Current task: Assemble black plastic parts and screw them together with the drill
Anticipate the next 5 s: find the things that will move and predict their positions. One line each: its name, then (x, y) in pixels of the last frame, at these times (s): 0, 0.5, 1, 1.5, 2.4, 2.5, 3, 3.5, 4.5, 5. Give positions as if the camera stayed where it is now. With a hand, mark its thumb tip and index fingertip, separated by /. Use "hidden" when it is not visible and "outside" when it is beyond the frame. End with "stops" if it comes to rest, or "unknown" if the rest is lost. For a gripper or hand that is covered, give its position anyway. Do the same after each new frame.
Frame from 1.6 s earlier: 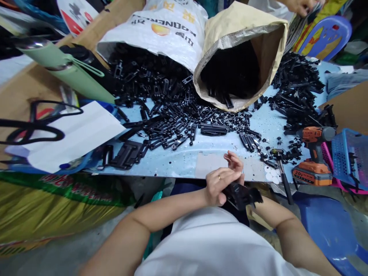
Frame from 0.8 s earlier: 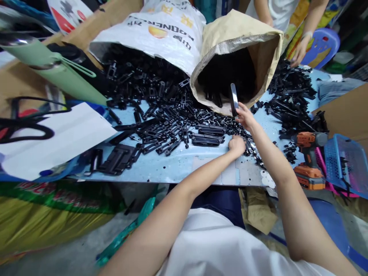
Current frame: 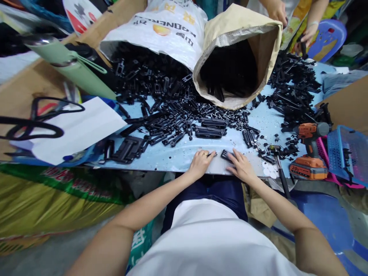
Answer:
black plastic channel bar: (228, 156) (223, 150) (216, 145) (225, 157) (224, 156) (224, 157) (224, 156) (222, 159) (210, 161) (222, 158)
short black plastic link: (212, 154) (215, 149) (211, 146) (218, 169) (218, 167) (218, 168) (218, 170) (213, 171) (215, 167) (216, 165)
black plastic forked arm: hidden hidden hidden hidden hidden hidden (242, 144) (234, 156) (233, 164) (244, 163)
left hand: (209, 157)/(215, 153) (215, 151)/(219, 145) (211, 147)/(212, 138) (216, 160)/(223, 156) (217, 161)/(220, 154) (216, 160)/(220, 156) (229, 151)/(229, 150) (220, 147)/(223, 150) (225, 170)/(223, 162) (240, 131)/(240, 134)
right hand: (227, 168)/(226, 158) (222, 152)/(217, 142) (220, 147)/(217, 136) (284, 107)/(297, 100) (255, 119)/(258, 106) (255, 121)/(257, 110) (250, 134)/(240, 138) (231, 158)/(228, 152) (232, 167)/(234, 165) (247, 153)/(246, 152)

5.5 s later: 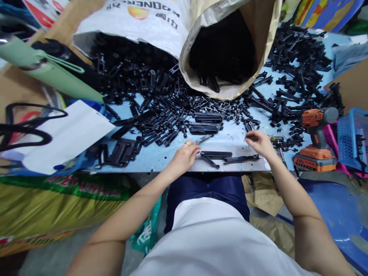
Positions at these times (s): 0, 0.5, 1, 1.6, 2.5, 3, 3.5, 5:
black plastic channel bar: (216, 154) (216, 155) (221, 155) (218, 155) (199, 161) (206, 127) (205, 131) (205, 131)
black plastic forked arm: (241, 159) (232, 161) (239, 159) (238, 157) (208, 164) hidden hidden hidden
left hand: (197, 148)/(201, 151) (198, 151)/(203, 154) (221, 163)/(221, 152) (226, 162)/(222, 152) (210, 171)/(205, 152) (221, 128)/(216, 115) (207, 144)/(209, 137) (205, 148)/(210, 139)
right hand: (246, 139)/(244, 137) (230, 154)/(228, 153) (231, 163)/(228, 153) (234, 162)/(237, 153) (198, 139)/(198, 140) (217, 119)/(220, 118) (215, 84)/(220, 80) (210, 152)/(208, 137)

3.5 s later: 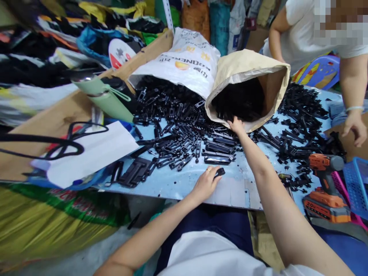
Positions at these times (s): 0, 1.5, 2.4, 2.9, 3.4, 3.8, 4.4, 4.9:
black plastic channel bar: hidden (228, 182) (226, 189) (225, 187) (220, 185) (215, 186) (214, 187) (220, 186)
short black plastic link: (220, 172) (224, 182) (218, 200) (218, 199) (217, 199) (216, 199) hidden hidden
black plastic forked arm: hidden hidden hidden (270, 151) (236, 190) (252, 180) (234, 195) (241, 193)
left hand: (218, 175)/(220, 167) (219, 181)/(223, 171) (220, 189)/(229, 186) (227, 177)/(228, 169) (226, 181)/(229, 174) (224, 186)/(227, 182) (230, 201)/(227, 183) (238, 191)/(236, 180)
right hand: (229, 120)/(233, 116) (222, 185)/(221, 169) (264, 154)/(263, 149) (261, 149)/(259, 147) (242, 193)/(240, 184) (253, 184)/(253, 176) (237, 198)/(237, 190) (240, 196)/(243, 190)

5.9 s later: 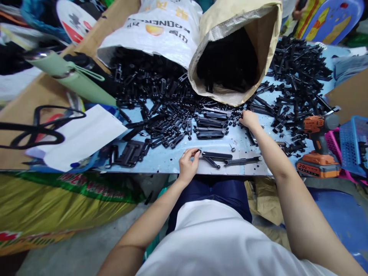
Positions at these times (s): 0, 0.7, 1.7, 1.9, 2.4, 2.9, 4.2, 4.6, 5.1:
black plastic channel bar: (217, 155) (218, 156) (223, 203) (231, 204) (211, 140) (208, 143) stops
black plastic forked arm: (242, 161) (235, 162) (243, 205) (247, 208) hidden hidden hidden hidden hidden
left hand: (198, 152)/(199, 151) (211, 157)/(211, 152) (215, 189)/(221, 191) (211, 207)/(231, 190) (220, 147)/(221, 137) (192, 120)/(190, 121) (213, 153)/(216, 151) (218, 154)/(221, 145) (220, 156)/(223, 147)
right hand: (242, 119)/(241, 117) (230, 154)/(231, 158) (245, 196)/(238, 192) (224, 169)/(213, 160) (224, 106)/(223, 106) (208, 81)/(209, 80) (227, 155)/(225, 146) (228, 151)/(221, 139) (226, 154)/(220, 141)

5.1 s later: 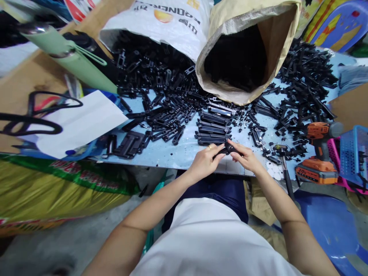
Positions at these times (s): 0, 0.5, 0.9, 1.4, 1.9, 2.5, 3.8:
black plastic channel bar: (231, 149) (228, 148) (230, 149) (224, 154) (221, 155) (217, 155) (209, 158)
black plastic forked arm: hidden hidden hidden hidden hidden (271, 112) (233, 163)
left hand: (223, 154)/(227, 146) (222, 150)/(225, 139) (222, 149)/(227, 140) (213, 147)/(215, 138) (216, 155)/(223, 152) (212, 157)/(218, 152) (227, 167)/(222, 157)
right hand: (230, 153)/(224, 140) (226, 152)/(225, 135) (225, 155)/(227, 135) (246, 135)/(244, 127) (290, 123)/(281, 120) (275, 123)/(272, 118) (231, 164)/(231, 162)

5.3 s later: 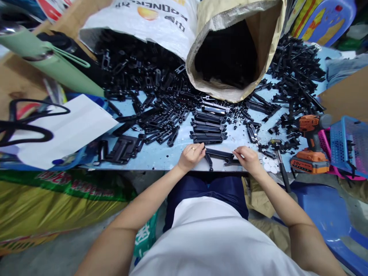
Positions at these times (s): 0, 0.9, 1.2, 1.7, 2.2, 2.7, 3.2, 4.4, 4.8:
orange cordless drill: (312, 143) (312, 143) (312, 143) (312, 143) (312, 143) (312, 143) (312, 143) (304, 110) (225, 84)
black plastic channel bar: (219, 153) (219, 154) (219, 154) (220, 153) (223, 194) (210, 162) (204, 157) stops
black plastic forked arm: (233, 161) (246, 162) (245, 158) (248, 157) (238, 195) (224, 165) hidden hidden hidden
left hand: (203, 149)/(206, 145) (228, 153)/(232, 147) (229, 158)/(231, 150) (228, 160)/(230, 151) (220, 178)/(216, 179) (219, 177)/(219, 155) (219, 163)/(215, 144) (232, 130)/(224, 117) (232, 131)/(225, 118)
right hand: (234, 152)/(234, 155) (207, 168)/(213, 165) (213, 167)/(215, 163) (222, 167)/(223, 160) (245, 188)/(240, 183) (205, 129)/(204, 121) (207, 117)/(209, 108) (282, 110)/(275, 102) (214, 94)/(216, 91)

